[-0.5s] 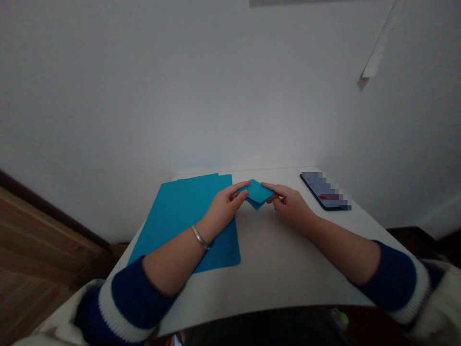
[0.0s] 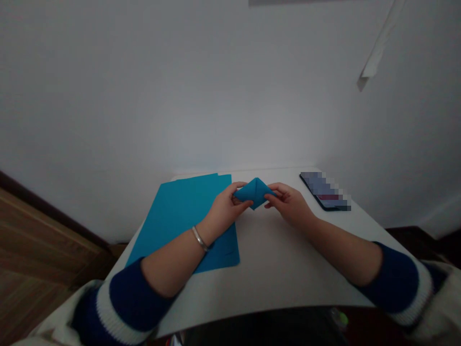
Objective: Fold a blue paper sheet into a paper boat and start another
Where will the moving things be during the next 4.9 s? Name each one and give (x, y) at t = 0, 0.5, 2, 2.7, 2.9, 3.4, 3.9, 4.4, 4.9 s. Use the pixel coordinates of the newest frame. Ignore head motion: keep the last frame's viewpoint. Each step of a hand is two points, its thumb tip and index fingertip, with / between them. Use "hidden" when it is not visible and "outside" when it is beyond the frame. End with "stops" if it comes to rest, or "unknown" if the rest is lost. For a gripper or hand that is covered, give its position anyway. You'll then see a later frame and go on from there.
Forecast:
blue folded paper boat: (255, 193) (254, 195) (258, 203) (257, 210) (258, 212) (259, 209) stops
left hand: (251, 203)/(249, 188) (252, 200)/(252, 196) (246, 192)/(249, 191) (248, 196)/(252, 194) (249, 200)/(256, 195) (242, 203)/(248, 201) (242, 196)/(240, 202) (241, 197)/(232, 202) (237, 199)/(230, 201)
right hand: (264, 197)/(261, 193) (265, 196)/(259, 196) (266, 195)/(266, 196) (268, 203)/(257, 191) (269, 204)/(257, 197) (270, 201)/(270, 201) (273, 203)/(280, 200) (275, 199)/(287, 202) (274, 201)/(284, 204)

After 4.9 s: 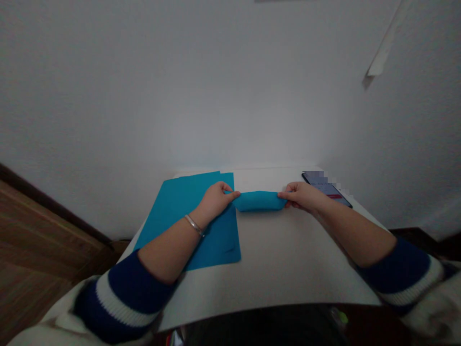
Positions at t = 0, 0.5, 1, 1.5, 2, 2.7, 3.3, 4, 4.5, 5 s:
blue folded paper boat: (259, 201) (258, 197) (258, 197) (268, 199) (269, 202) (273, 202) (272, 204) (273, 203) (274, 205) (275, 206)
left hand: (238, 193)/(230, 194) (241, 188)/(237, 180) (246, 206)/(254, 177) (253, 208)/(259, 199) (255, 209)/(257, 206) (250, 207)/(258, 208) (251, 204)/(258, 203) (252, 205)/(255, 207) (251, 205)/(255, 206) (252, 208)/(259, 209)
right hand: (275, 195)/(285, 199) (274, 194)/(279, 194) (275, 197)/(274, 198) (278, 193)/(274, 188) (275, 200)/(278, 200) (284, 193)/(277, 193) (283, 196)/(277, 196) (291, 196)/(283, 196) (286, 195)/(280, 196) (285, 198)/(277, 198)

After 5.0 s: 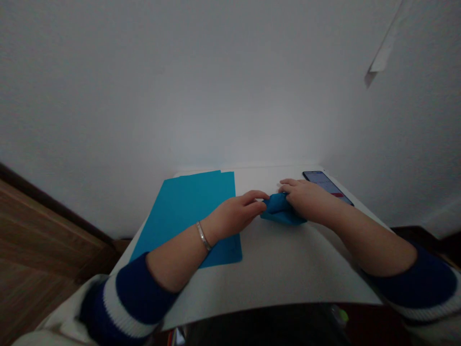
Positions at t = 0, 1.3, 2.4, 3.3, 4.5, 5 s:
blue folded paper boat: (280, 209) (272, 215) (262, 203) stops
left hand: (257, 211)/(264, 212) (261, 214)/(264, 214) (248, 193)/(244, 200) (242, 198)/(232, 201) (256, 209)/(251, 201) (258, 212)/(252, 200)
right hand: (289, 200)/(281, 200) (274, 209)/(274, 212) unknown

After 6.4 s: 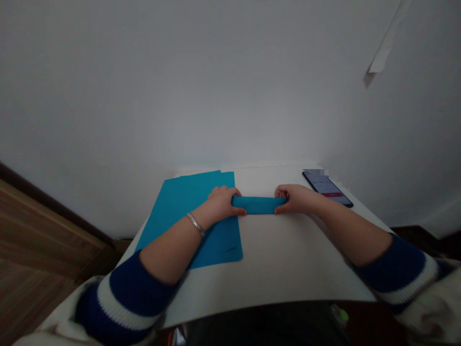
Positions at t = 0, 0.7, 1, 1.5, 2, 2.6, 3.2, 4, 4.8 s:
blue folded paper boat: (259, 205) (256, 208) (256, 208) (256, 205) (256, 206) (259, 209) (260, 194) (252, 172) (256, 166)
left hand: (245, 212)/(238, 197) (233, 207)/(234, 200) (226, 203)/(230, 200) (240, 200)/(244, 195) (254, 214)/(254, 199) (244, 218)/(247, 202) (250, 205)/(255, 188) (246, 173)/(249, 177) (261, 189)/(258, 158)
right hand: (276, 212)/(278, 202) (283, 206)/(284, 205) (285, 204)/(286, 205) (283, 199)/(280, 201) (257, 214)/(257, 202) (276, 216)/(276, 205) (269, 186)/(272, 188) (263, 192)/(256, 171) (257, 185)/(254, 163)

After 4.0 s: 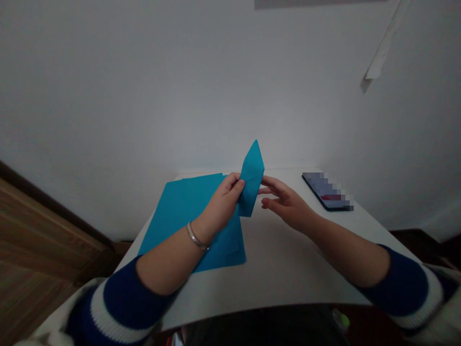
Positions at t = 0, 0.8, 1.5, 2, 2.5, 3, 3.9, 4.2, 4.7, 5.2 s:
blue folded paper boat: (251, 180) (255, 174) (257, 175) (265, 182) (262, 185) (261, 187) (259, 201) (257, 200) (253, 197) (252, 196)
left hand: (246, 180)/(249, 184) (261, 197)/(258, 166) (262, 200)/(256, 169) (261, 203)/(264, 173) (250, 205)/(260, 171) (254, 203)/(253, 183) (249, 210)/(252, 207) (243, 209)/(250, 208) (245, 207)/(243, 206) (240, 192)/(242, 187)
right hand: (262, 200)/(255, 178) (257, 193)/(254, 171) (261, 194)/(258, 178) (262, 197)/(261, 183) (260, 202)/(255, 185) (265, 200)/(260, 187) (270, 204)/(267, 207) (272, 202)/(265, 206) (268, 202)/(262, 193) (269, 206)/(264, 205)

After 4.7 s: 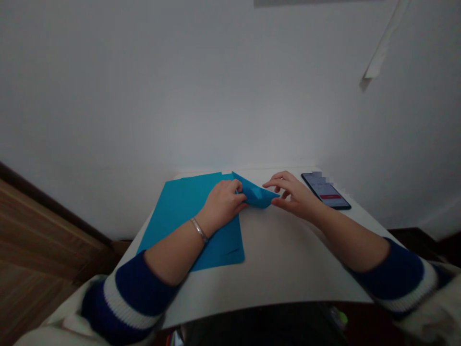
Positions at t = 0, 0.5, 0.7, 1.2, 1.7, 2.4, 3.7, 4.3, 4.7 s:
left hand: (246, 203)/(244, 202) (241, 188)/(243, 184) (233, 185)/(234, 173) (235, 188)/(237, 179) (234, 184)/(234, 172) (249, 198)/(250, 199) (248, 202)/(254, 199) (234, 186)/(237, 184) (229, 185)/(233, 175)
right hand: (269, 198)/(263, 190) (270, 202)/(265, 201) (270, 202)/(267, 204) (271, 201)/(266, 203) (273, 192)/(266, 189) (280, 189)/(270, 185) (260, 217)/(259, 202) (275, 201)/(270, 201) (273, 200)/(272, 201)

